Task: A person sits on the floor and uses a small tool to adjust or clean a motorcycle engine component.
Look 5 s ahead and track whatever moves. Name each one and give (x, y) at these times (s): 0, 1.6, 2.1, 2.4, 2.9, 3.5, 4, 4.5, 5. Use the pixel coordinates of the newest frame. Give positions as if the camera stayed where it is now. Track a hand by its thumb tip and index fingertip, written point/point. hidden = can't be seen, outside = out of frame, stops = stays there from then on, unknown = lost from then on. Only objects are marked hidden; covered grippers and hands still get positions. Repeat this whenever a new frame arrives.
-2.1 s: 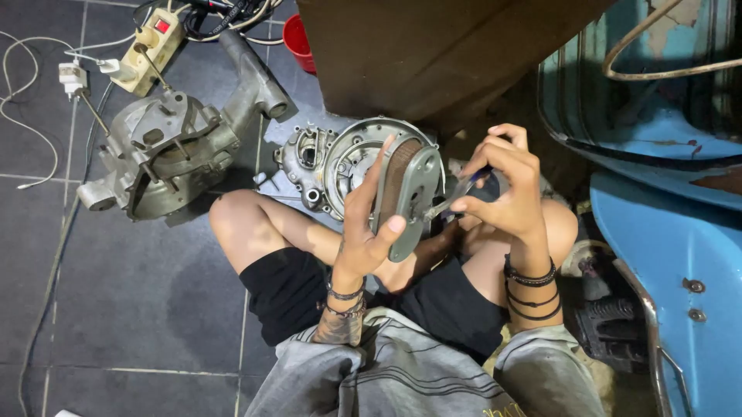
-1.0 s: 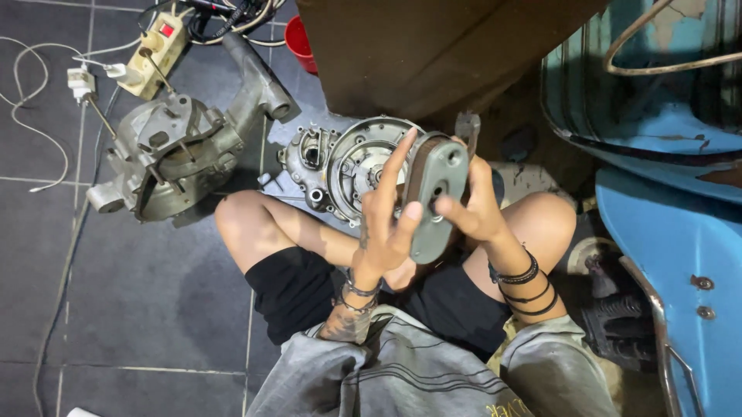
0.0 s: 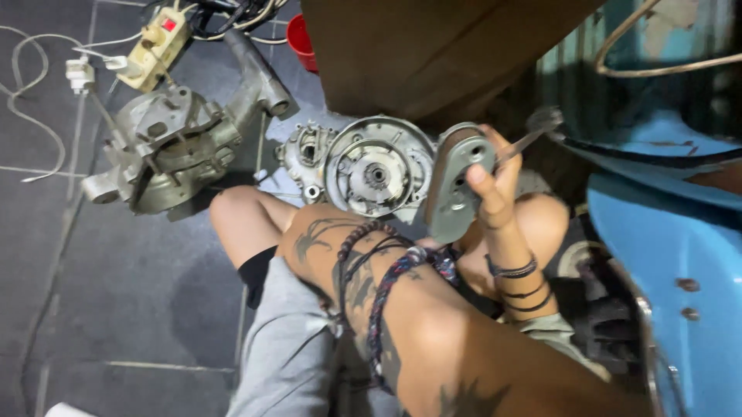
oval grey air filter with brown mesh: (458, 182) (462, 206) (458, 207) (445, 206) (425, 214) (419, 210) (425, 208) (423, 210) (423, 204)
small cleaning brush: (522, 142) (518, 177) (518, 180) (491, 177) (497, 147) (462, 167) (466, 172) (468, 162) (464, 161)
right hand: (464, 169)/(476, 131) (467, 200)/(467, 177) (471, 200)/(463, 183) (454, 210)/(448, 179) (514, 167)/(487, 150) (479, 162)/(458, 161) (479, 164)/(469, 156) (475, 163)/(470, 146) (467, 152)/(461, 145)

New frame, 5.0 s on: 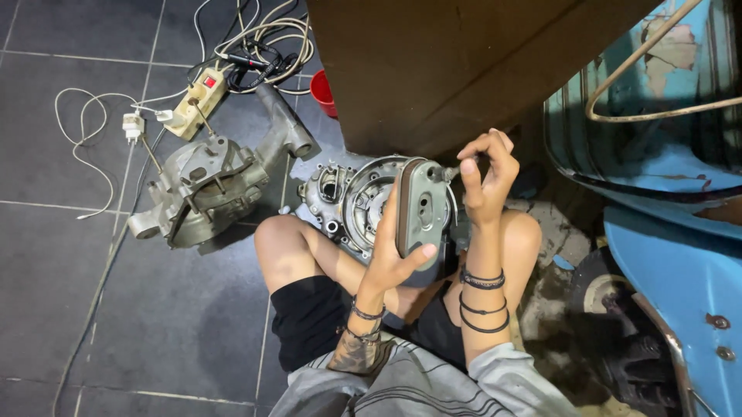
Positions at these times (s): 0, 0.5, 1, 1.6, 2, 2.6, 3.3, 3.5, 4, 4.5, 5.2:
small cleaning brush: (459, 170) (469, 174) (474, 178) (471, 180) (473, 179) (473, 180) (472, 181) (477, 179) (473, 181) stops
left hand: (433, 247)/(397, 175) (440, 251)/(410, 177) (436, 248)/(410, 174) (432, 249)/(410, 177) stops
right hand: (460, 161)/(458, 157) (464, 176)/(468, 166) (473, 178)/(480, 164) (462, 185)/(469, 170) (468, 183)/(477, 168) (462, 187)/(472, 170) (463, 185)/(472, 168) (473, 184)/(481, 166) (462, 186)/(472, 169) (472, 181)/(480, 165) (469, 188)/(477, 169)

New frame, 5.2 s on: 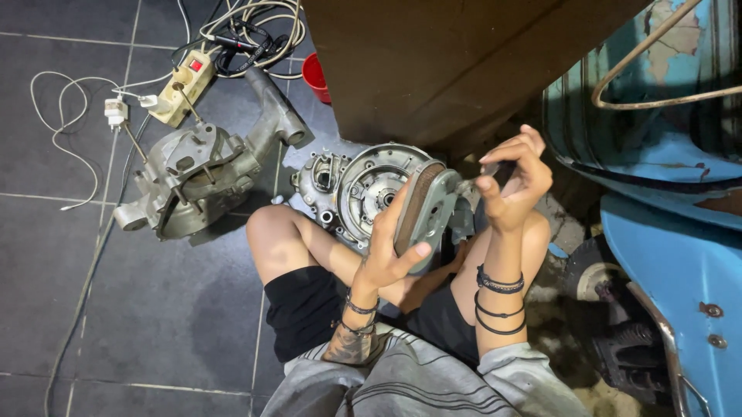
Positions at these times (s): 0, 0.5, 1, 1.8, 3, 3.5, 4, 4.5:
right hand: (474, 182)/(481, 161) (468, 184)/(473, 164) (480, 171)/(480, 159) (478, 171)/(481, 158) (474, 172)/(478, 159) (464, 177)/(469, 163) (471, 169)/(472, 162) (457, 183)/(464, 168)

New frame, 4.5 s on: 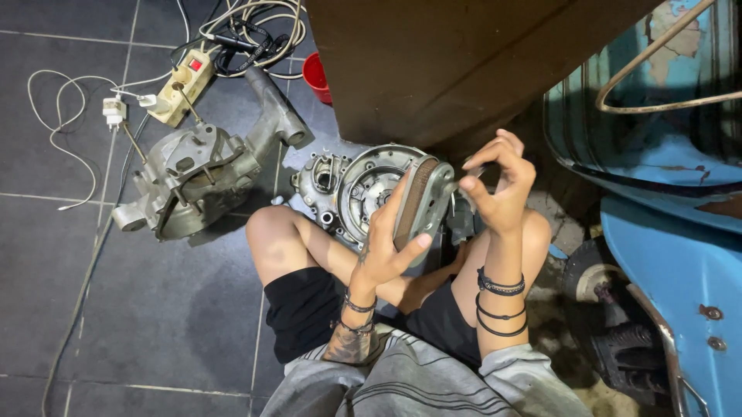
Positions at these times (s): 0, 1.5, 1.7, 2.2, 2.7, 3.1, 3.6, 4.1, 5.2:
oval grey air filter with brown mesh: (424, 207) (419, 208) (420, 209) (419, 208) (413, 207) (413, 207) (400, 203) (400, 203) (409, 210)
small cleaning brush: (471, 175) (463, 183) (466, 176) (462, 175) (446, 200) (449, 193) (446, 200) (444, 202) (444, 205)
left hand: (429, 237)/(413, 169) (425, 239)/(408, 171) (427, 241)/(410, 173) (426, 239)/(409, 172) (398, 226)/(396, 166) (384, 217)/(398, 169) (391, 222)/(379, 165) (388, 222)/(378, 168) (398, 230)/(392, 171)
right hand: (457, 182)/(465, 168) (444, 193)/(455, 176) (462, 175)/(469, 164) (457, 174)/(463, 164) (424, 216)/(442, 197) (428, 210)/(444, 189) (428, 214)/(443, 193) (427, 220)/(441, 196) (428, 226)/(442, 200)

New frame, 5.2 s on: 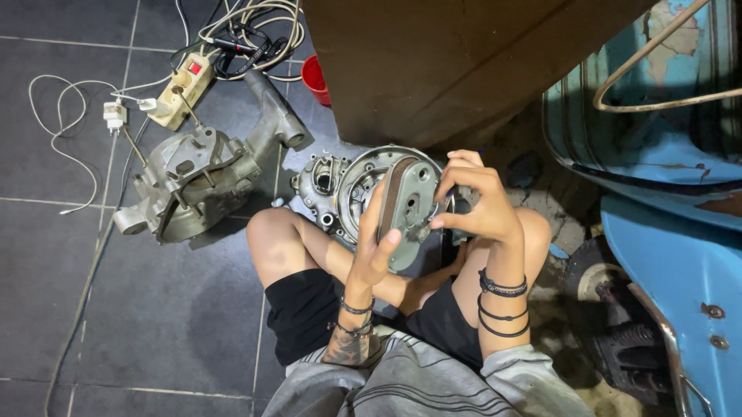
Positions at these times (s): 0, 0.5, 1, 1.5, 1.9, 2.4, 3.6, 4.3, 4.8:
small cleaning brush: (442, 206) (458, 188) (455, 191) (467, 182) (466, 182) (467, 181) (472, 177) (475, 177) (467, 178)
left hand: (396, 231)/(389, 172) (409, 234)/(393, 176) (418, 236)/(401, 176) (417, 240)/(401, 178) (420, 241)/(403, 179) stops
right hand: (426, 227)/(439, 201) (445, 199)/(455, 177) (441, 205)/(453, 180) (453, 194)/(461, 174) (454, 193)/(461, 173) (455, 194)/(461, 173) (463, 185)/(466, 172) (465, 185)/(472, 167) (460, 185)/(464, 170)

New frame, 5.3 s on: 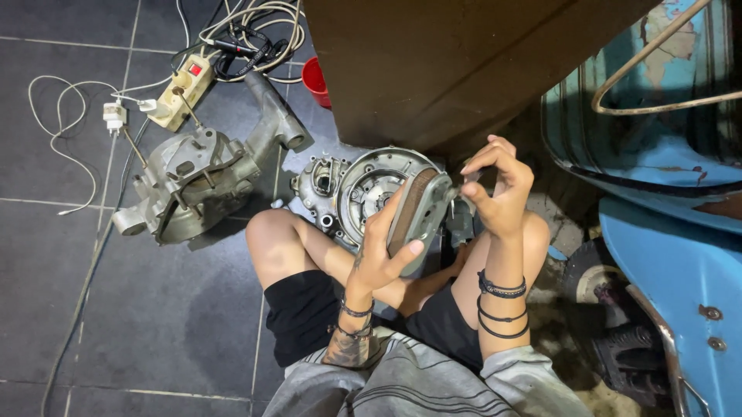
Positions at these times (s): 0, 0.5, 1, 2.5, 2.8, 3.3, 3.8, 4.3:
oval grey air filter with brown mesh: (420, 214) (419, 213) (421, 209) (413, 212) (414, 212) (414, 213) (419, 217) (407, 235)
small cleaning brush: (468, 180) (469, 177) (466, 174) (453, 192) (444, 203) (448, 199) (458, 192) (442, 218)
left hand: (422, 246)/(406, 184) (424, 242)/(412, 181) (422, 242)/(405, 165) (400, 238)/(395, 167) (402, 236)/(397, 168) (404, 235)/(398, 168) (407, 233)/(402, 170) (394, 240)/(385, 192)
right hand: (462, 188)/(464, 173) (460, 184)/(464, 170) (455, 178)/(465, 165) (434, 208)/(446, 186) (426, 222)/(441, 197) (431, 217)/(446, 193) (445, 205)/(454, 184) (430, 231)/(439, 211)

